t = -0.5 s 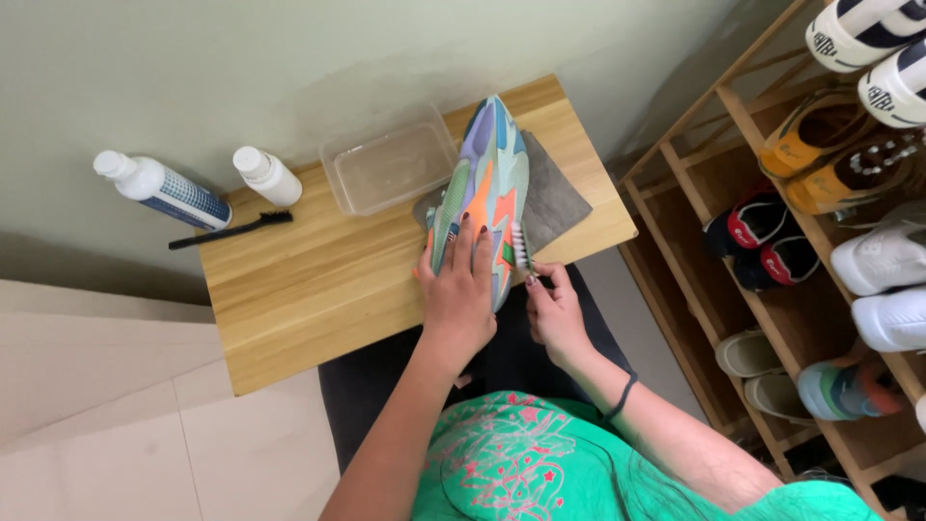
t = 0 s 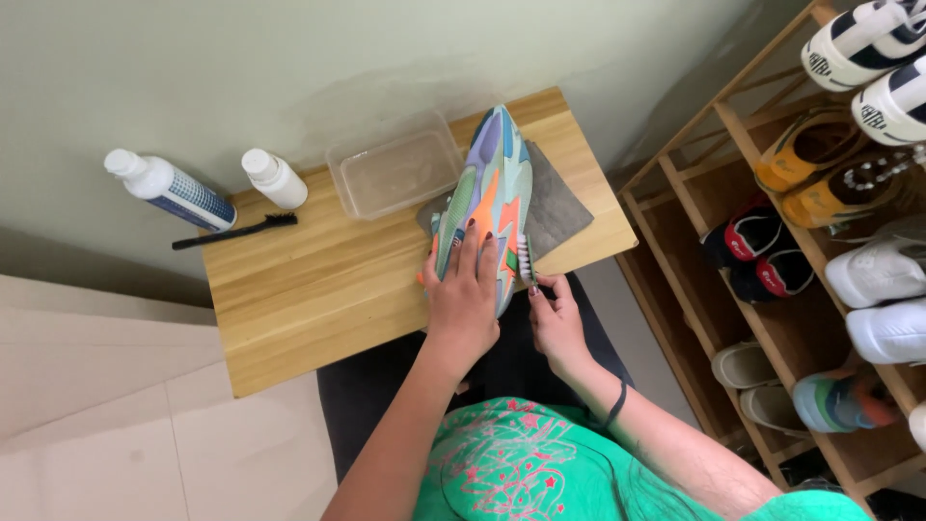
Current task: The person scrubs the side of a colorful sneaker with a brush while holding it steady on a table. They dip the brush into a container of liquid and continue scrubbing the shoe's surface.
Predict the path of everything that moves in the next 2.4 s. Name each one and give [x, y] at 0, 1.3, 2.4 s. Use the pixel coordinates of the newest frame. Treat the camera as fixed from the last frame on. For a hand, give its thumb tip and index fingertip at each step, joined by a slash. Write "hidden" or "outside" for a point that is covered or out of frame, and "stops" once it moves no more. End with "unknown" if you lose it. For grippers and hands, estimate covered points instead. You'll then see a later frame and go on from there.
white-bristled scrub brush: [528, 269] [525, 200] [516, 171]
right hand: [535, 289]/[531, 281] [536, 224]/[531, 208] [533, 191]/[526, 180]

